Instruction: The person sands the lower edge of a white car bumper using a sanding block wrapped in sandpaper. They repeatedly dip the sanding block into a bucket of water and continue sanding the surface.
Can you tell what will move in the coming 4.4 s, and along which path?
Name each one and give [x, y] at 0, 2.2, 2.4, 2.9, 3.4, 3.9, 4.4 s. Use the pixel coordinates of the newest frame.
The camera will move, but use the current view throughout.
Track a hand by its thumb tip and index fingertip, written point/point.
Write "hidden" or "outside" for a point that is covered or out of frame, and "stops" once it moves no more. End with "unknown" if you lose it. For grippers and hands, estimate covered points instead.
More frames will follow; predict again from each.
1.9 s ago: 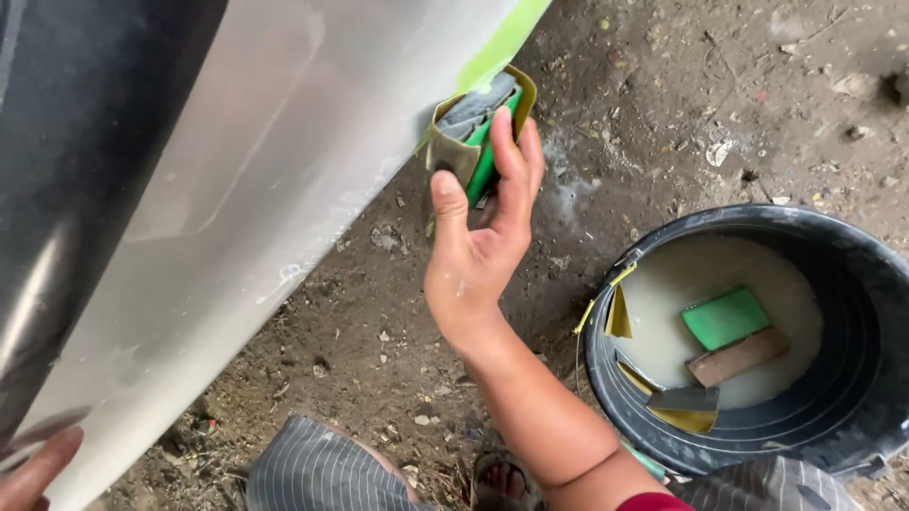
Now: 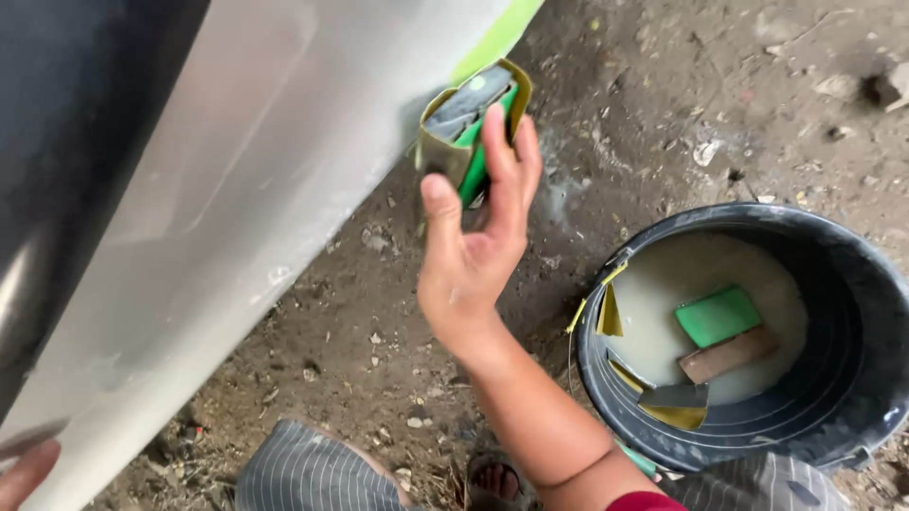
green sanding block wrapped in sandpaper: [469, 136] [475, 122] [475, 121] [460, 146] [471, 148] [485, 134] [497, 152]
right hand: [441, 162]/[503, 100] [431, 165]/[500, 92] [439, 159]/[507, 86] [423, 191]/[478, 130] [441, 177]/[499, 116] [456, 160]/[520, 102] [479, 178]/[541, 84]

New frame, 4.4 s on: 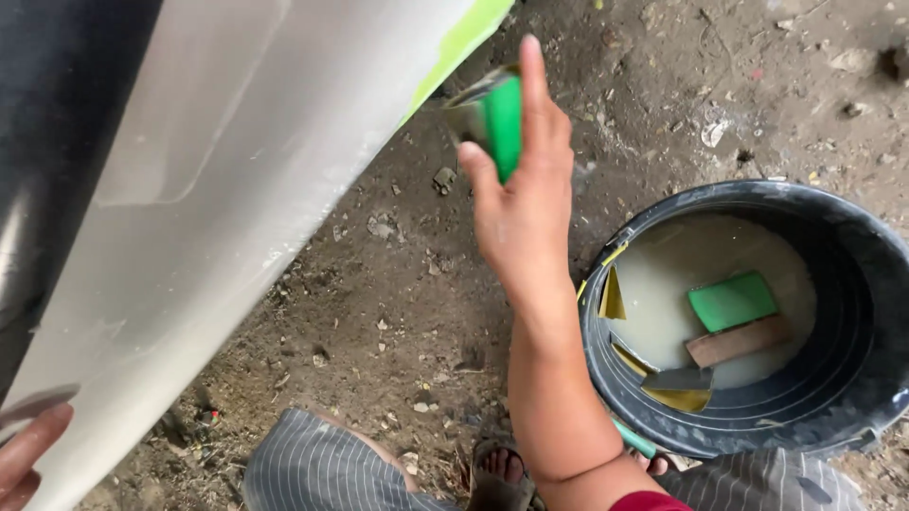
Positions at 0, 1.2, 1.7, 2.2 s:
green sanding block wrapped in sandpaper: [491, 125] [533, 203] [671, 297] [593, 170]
left hand: [63, 445]/[83, 418] [63, 431]/[69, 394] unknown
right hand: [475, 154]/[531, 52] [524, 228]/[538, 156] [644, 267]/[665, 263] [575, 179]/[615, 100]

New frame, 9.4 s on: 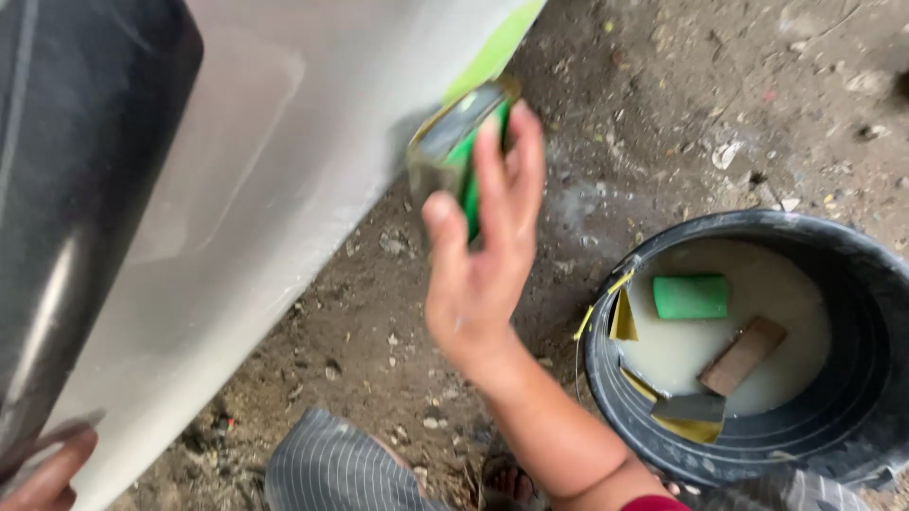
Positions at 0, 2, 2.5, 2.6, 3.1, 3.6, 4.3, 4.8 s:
green sanding block wrapped in sandpaper: [457, 156] [471, 157] [468, 164] [475, 154] [705, 272] [529, 212] [483, 156] [474, 158]
left hand: [90, 471]/[102, 438] [106, 403]/[86, 398] [65, 358]/outside [62, 364]/outside [116, 343]/[28, 321] unknown
right hand: [453, 180]/[499, 112] [455, 180]/[501, 123] [455, 173]/[504, 110] [462, 160]/[514, 95] [703, 257]/[730, 245] [535, 198]/[572, 138] [475, 161]/[520, 101] [465, 166]/[520, 99]

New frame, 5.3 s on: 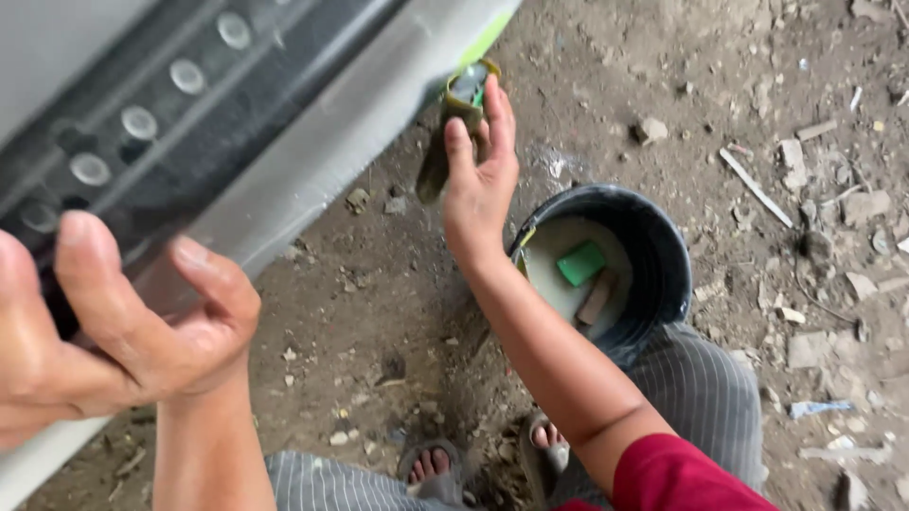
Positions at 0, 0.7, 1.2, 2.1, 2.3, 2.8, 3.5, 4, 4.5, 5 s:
green sanding block wrapped in sandpaper: [454, 125] [461, 104] [450, 135] [614, 195] [645, 149] [668, 145] [591, 251] [581, 262] [558, 271] [579, 257]
left hand: [168, 240]/[72, 217] [162, 238]/[65, 211] [162, 238]/[65, 211] [495, 249]/[505, 231] [548, 280]/[546, 280] [529, 113]/[532, 125] [452, 120]/[485, 63] [392, 181]/[430, 128] [385, 186]/[419, 132] [383, 189]/[405, 144]
right hand: [460, 113]/[499, 65] [464, 105]/[500, 61] [465, 104]/[500, 62] [647, 156]/[643, 152] [679, 116]/[677, 109] [719, 122]/[691, 113] [565, 236]/[556, 216] [550, 256]/[542, 237] [532, 267]/[530, 255] [545, 263]/[541, 239]

